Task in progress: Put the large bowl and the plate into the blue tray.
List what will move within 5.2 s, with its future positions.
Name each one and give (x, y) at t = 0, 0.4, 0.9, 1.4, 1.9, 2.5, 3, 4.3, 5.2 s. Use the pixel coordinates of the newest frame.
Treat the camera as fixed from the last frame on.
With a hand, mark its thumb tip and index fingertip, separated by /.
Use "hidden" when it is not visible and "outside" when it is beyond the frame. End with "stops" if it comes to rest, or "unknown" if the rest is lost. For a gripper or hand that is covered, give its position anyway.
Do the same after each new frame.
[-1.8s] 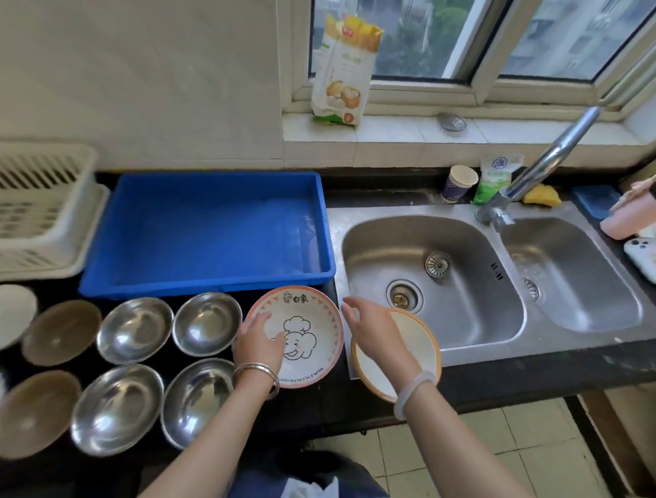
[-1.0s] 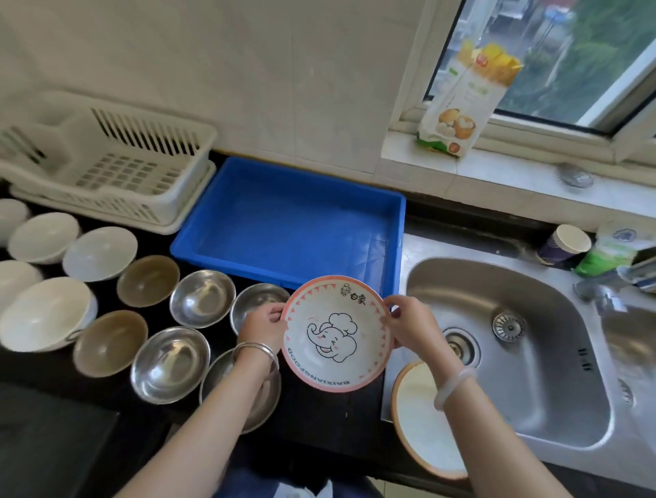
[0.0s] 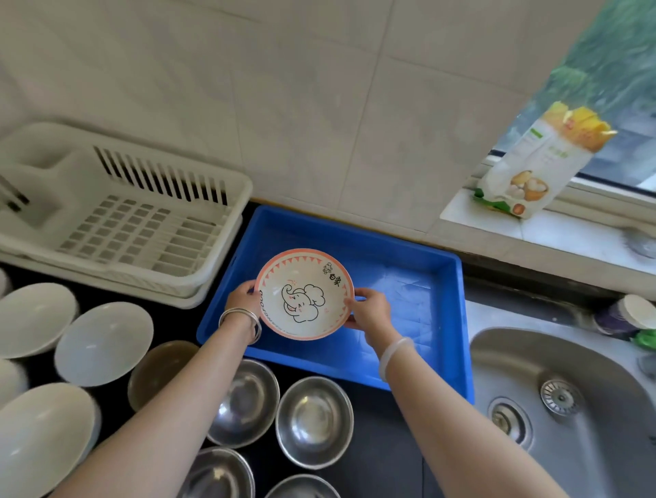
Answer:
pink-rimmed elephant plate: (304, 295) (298, 293) (290, 271) (287, 258) (294, 285) stops
large orange-rimmed bowl: outside outside outside outside outside outside outside (294, 250) (291, 252)
left hand: (262, 291)/(265, 281) (258, 297)/(261, 283) (260, 292)/(262, 286) (262, 279)/(262, 272) (307, 320)/(302, 311) outside/(495, 496) outside/(483, 463) (258, 259)/(263, 245) (263, 288)/(258, 278)
right hand: (346, 301)/(347, 293) (339, 303)/(339, 297) (321, 292)/(325, 288) (316, 280)/(323, 277) (357, 310)/(346, 310) outside outside (335, 257)/(324, 258) (337, 259)/(337, 253)

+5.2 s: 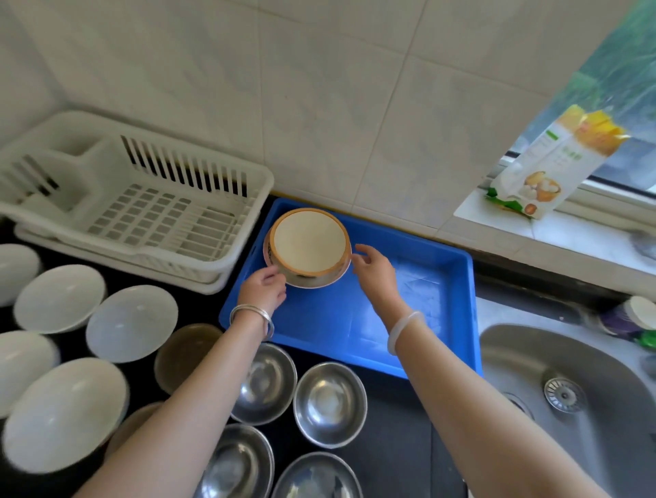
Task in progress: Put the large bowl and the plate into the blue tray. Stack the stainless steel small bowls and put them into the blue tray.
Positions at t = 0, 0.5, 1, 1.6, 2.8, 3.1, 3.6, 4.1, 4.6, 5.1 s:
small stainless steel bowl: (330, 405) (330, 405) (345, 409) (375, 436) (370, 394) (388, 327) (382, 297) (382, 278) (379, 260) (379, 258)
small stainless steel bowl: (318, 480) (318, 480) outside (334, 457) (369, 438) (387, 365) (381, 327) (380, 306) (378, 286) (377, 283)
left hand: (284, 276)/(278, 267) (302, 463)/(302, 439) (301, 460)/(309, 448) (317, 427)/(322, 413) (332, 383)/(332, 369) (355, 317)/(355, 312) (356, 291)/(356, 286) (359, 283)/(358, 288) (360, 267)/(359, 270) (358, 269)/(356, 271)
right hand: (355, 250)/(354, 245) (370, 403)/(367, 393) (374, 416)/(364, 416) (404, 430)/(401, 430) (401, 384)/(398, 385) (418, 320)/(413, 321) (410, 302)/(402, 296) (410, 287)/(406, 283) (404, 270)/(402, 267) (404, 269)/(399, 267)

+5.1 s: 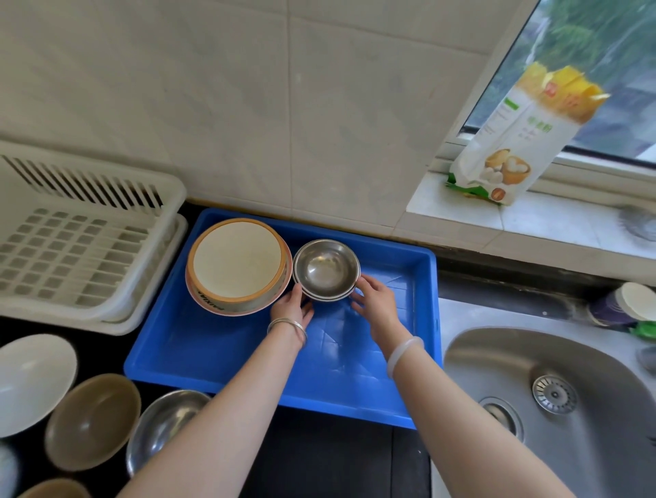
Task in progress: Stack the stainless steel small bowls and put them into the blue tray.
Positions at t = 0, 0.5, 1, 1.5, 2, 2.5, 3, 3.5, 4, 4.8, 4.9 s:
small stainless steel bowl: (326, 268) (320, 290) stops
small stainless steel bowl: (164, 428) (164, 428) (181, 432) (187, 440) outside outside (223, 440) (324, 296) (330, 263) stops
small stainless steel bowl: outside outside outside outside outside outside outside (323, 341) (330, 292) stops
left hand: (300, 284)/(302, 284) (273, 346)/(275, 338) outside outside outside outside (170, 461)/(167, 456) (290, 302)/(295, 298) (303, 270)/(305, 267) (314, 284)/(299, 269) (313, 288)/(305, 276)
right hand: (355, 279)/(351, 275) (322, 336)/(312, 338) (214, 440)/(223, 416) (228, 448)/(221, 435) outside/(222, 483) outside/(234, 486) (267, 429)/(257, 422) (359, 303)/(354, 299) (362, 267)/(353, 270) (355, 273)/(354, 266) (356, 276)/(355, 269)

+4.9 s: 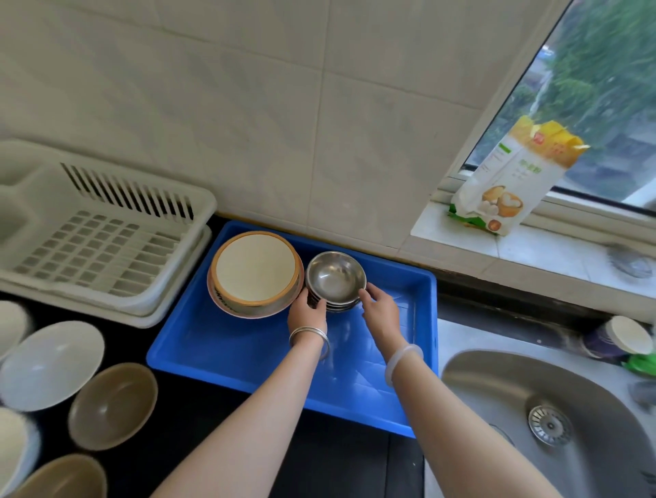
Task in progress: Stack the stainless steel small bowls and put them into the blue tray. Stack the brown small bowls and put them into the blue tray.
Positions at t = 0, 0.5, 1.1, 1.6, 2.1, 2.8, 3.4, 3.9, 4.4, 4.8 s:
small brown bowl: (113, 406) (113, 406) (113, 405) (60, 471) outside (100, 467) (340, 352) (384, 325) (391, 301) (391, 295)
small brown bowl: (64, 478) (64, 478) (82, 487) outside outside (135, 493) hidden hidden hidden hidden
left hand: (323, 298)/(315, 287) (204, 401)/(206, 385) outside outside outside (52, 489)/(58, 467) (310, 358)/(312, 349) (361, 336)/(367, 328) (376, 315)/(377, 306) (377, 310)/(375, 302)
right hand: (362, 290)/(361, 285) (272, 373)/(263, 380) (142, 409)/(150, 395) (109, 449)/(96, 452) (95, 478)/(94, 465) (141, 441)/(134, 434) (367, 365)/(361, 359) (400, 346)/(396, 338) (405, 323)/(401, 314) (408, 314)/(405, 307)

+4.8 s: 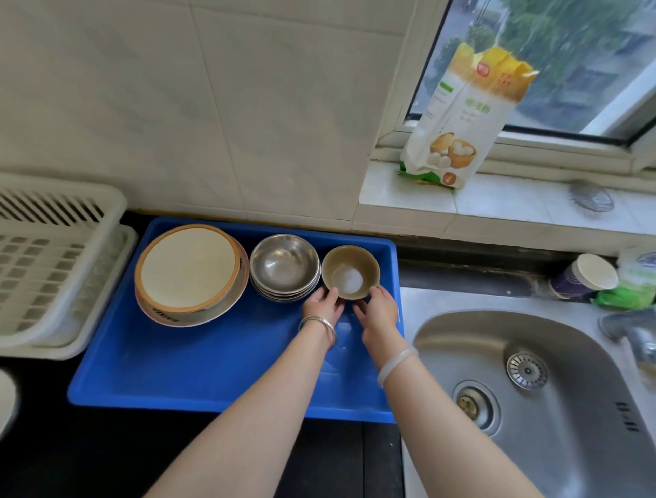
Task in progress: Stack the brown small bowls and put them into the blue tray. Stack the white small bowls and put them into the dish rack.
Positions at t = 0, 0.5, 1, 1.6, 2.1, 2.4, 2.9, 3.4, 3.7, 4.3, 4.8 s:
small white bowl: (7, 402) (7, 402) (7, 402) outside outside outside outside outside outside outside outside
left hand: (336, 291)/(334, 282) (299, 317)/(298, 308) outside outside outside outside outside outside outside outside outside
right hand: (370, 290)/(367, 282) (355, 314)/(345, 309) (83, 416)/(79, 418) (12, 420)/outside outside outside outside outside outside outside outside

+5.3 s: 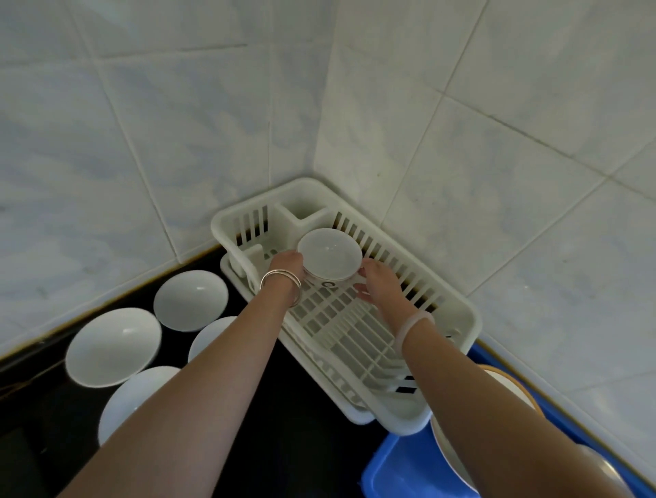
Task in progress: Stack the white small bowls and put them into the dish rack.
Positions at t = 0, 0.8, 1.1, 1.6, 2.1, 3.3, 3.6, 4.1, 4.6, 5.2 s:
small white bowl: (131, 400) (154, 415) (155, 413) (146, 436) (162, 449) (377, 333) (395, 338) (393, 341) (376, 339) (376, 339)
small white bowl: (209, 336) (209, 336) (227, 358) (153, 394) (134, 424) (379, 300) (398, 308) (396, 312) (378, 320) (378, 320)
left hand: (297, 264)/(300, 265) (132, 446)/(102, 408) (117, 449)/(100, 417) (88, 433)/(107, 414) (116, 440)/(108, 415) (348, 305)/(352, 288) (370, 318)/(371, 303) (367, 318)/(369, 304) (305, 307)/(306, 290) (94, 382)/(60, 364)
right hand: (367, 260)/(359, 261) (252, 372)/(263, 362) (257, 374)/(255, 366) (205, 389)/(200, 391) (189, 405)/(185, 416) (410, 276)/(404, 295) (417, 281)/(417, 296) (411, 293)/(414, 301) (380, 288)/(372, 291) (203, 318)/(215, 330)

